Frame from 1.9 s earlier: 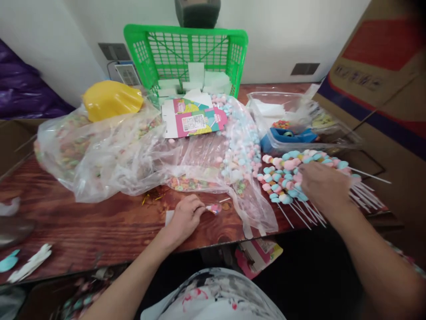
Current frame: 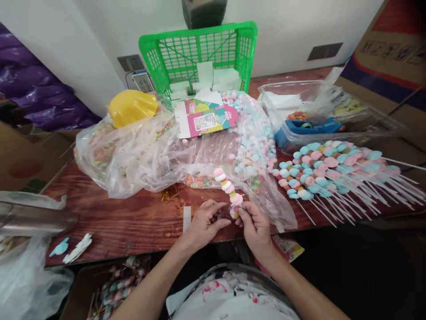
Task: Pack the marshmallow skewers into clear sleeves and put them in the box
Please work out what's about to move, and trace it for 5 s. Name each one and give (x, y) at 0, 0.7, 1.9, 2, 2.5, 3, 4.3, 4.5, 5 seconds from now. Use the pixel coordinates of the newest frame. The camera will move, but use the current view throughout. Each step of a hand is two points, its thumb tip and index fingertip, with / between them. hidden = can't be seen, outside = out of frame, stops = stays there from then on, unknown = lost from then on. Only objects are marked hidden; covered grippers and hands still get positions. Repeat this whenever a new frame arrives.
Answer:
pink and white marshmallow skewer: (229, 188) (233, 186) (235, 185) (235, 185) (218, 207) (225, 198) (266, 223) (263, 225) (247, 222)
clear printed sleeve: (233, 212) (235, 212) (236, 214) (237, 212) (227, 219) (219, 206) (235, 220) (242, 225) (230, 221)
left hand: (229, 219)/(230, 208) (228, 212)/(230, 218) (227, 214)/(230, 217) (227, 214)/(230, 216) (231, 215)/(229, 221) (216, 209)/(219, 212) (230, 220)/(233, 221) (231, 223)/(236, 226) (241, 239)/(237, 212)
right hand: (241, 210)/(237, 212) (244, 206)/(239, 210) (247, 208)/(242, 211) (247, 208)/(242, 210) (240, 218)/(237, 223) (244, 213)/(240, 218) (315, 228)/(297, 226) (308, 227)/(292, 227) (287, 228)/(278, 228)

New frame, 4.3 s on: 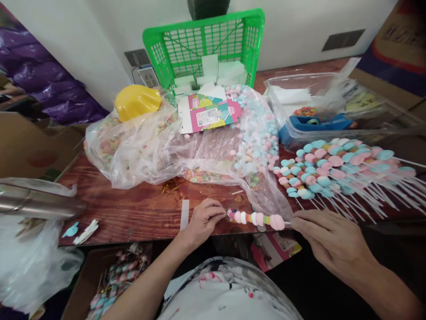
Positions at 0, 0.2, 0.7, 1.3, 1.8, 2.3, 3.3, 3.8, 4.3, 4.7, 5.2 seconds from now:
pink and white marshmallow skewer: (260, 220) (256, 221) (242, 218) (237, 223) (237, 215) (235, 221) (231, 210) (232, 219) (236, 235) (229, 248) (191, 266)
clear printed sleeve: (230, 215) (236, 220) (226, 216) (219, 221) (232, 215) (235, 221) (231, 210) (232, 223) (237, 239) (229, 252) (189, 270)
left hand: (225, 215)/(228, 216) (226, 218)/(231, 221) (235, 234)/(233, 207) (245, 236)/(236, 224) (236, 230)/(242, 216) (234, 222)/(235, 225) (226, 198)/(227, 206) (230, 215)/(237, 224) (237, 222)/(239, 231) (232, 226)/(232, 237) (210, 245)/(212, 251)
right hand: (308, 227)/(291, 224) (302, 226)/(286, 225) (281, 226)/(271, 224) (265, 229)/(253, 233) (266, 217)/(256, 220) (252, 223)/(243, 226) (233, 214)/(234, 205) (240, 211)/(234, 213) (239, 215)/(234, 218) (234, 216)/(233, 221) (220, 230)/(202, 234)

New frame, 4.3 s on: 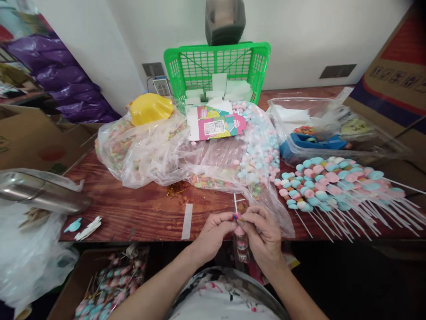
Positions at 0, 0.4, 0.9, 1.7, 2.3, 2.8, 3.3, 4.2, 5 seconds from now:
pink and white marshmallow skewer: (240, 238) (233, 250) (196, 266) (160, 262) (143, 239) (155, 234) (182, 219) (218, 229) (240, 221)
clear printed sleeve: (241, 242) (233, 253) (193, 269) (158, 265) (142, 241) (154, 237) (181, 222) (217, 231) (239, 222)
gold twist tie: hidden hidden hidden hidden hidden (185, 188) (195, 199) (219, 205) (239, 215)
left hand: (242, 226)/(243, 235) (238, 228)/(236, 240) (216, 245)/(216, 252) (183, 240)/(181, 250) (152, 216)/(156, 222) (160, 210)/(165, 216) (186, 196)/(190, 197) (226, 210)/(225, 215) (245, 220)/(241, 231)
right hand: (244, 219)/(239, 221) (239, 220)/(238, 225) (226, 232)/(209, 234) (192, 231)/(189, 240) (186, 190)/(182, 196) (191, 187)/(187, 191) (199, 206)/(190, 205) (234, 212)/(219, 204) unknown

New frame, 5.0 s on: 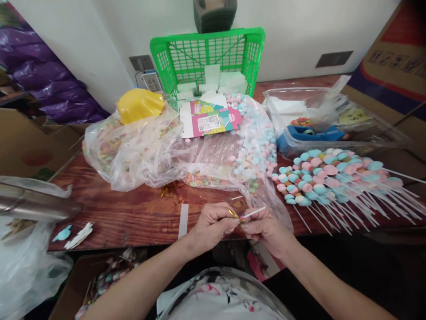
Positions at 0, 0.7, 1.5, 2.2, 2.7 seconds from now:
pink and white marshmallow skewer: (237, 222) (221, 268) hidden hidden (233, 156)
clear printed sleeve: (236, 223) (218, 267) hidden hidden (232, 151)
gold twist tie: (236, 216) (249, 292) hidden hidden (238, 178)
left hand: (242, 221)/(238, 233) (256, 294)/(247, 281) (237, 198)/(252, 184) (230, 201)/(241, 182) (219, 157)/(237, 172)

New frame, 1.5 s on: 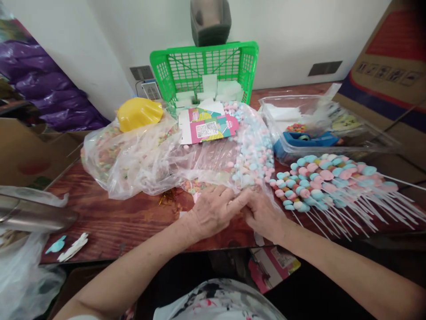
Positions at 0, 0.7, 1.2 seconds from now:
left hand: (235, 205)/(250, 191) (229, 208)/(239, 189) (216, 164)/(234, 180)

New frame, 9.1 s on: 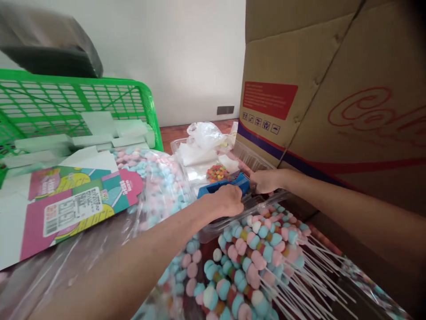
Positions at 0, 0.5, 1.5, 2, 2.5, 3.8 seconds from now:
right hand: (251, 200)/(250, 197) (241, 200)/(238, 199) unknown

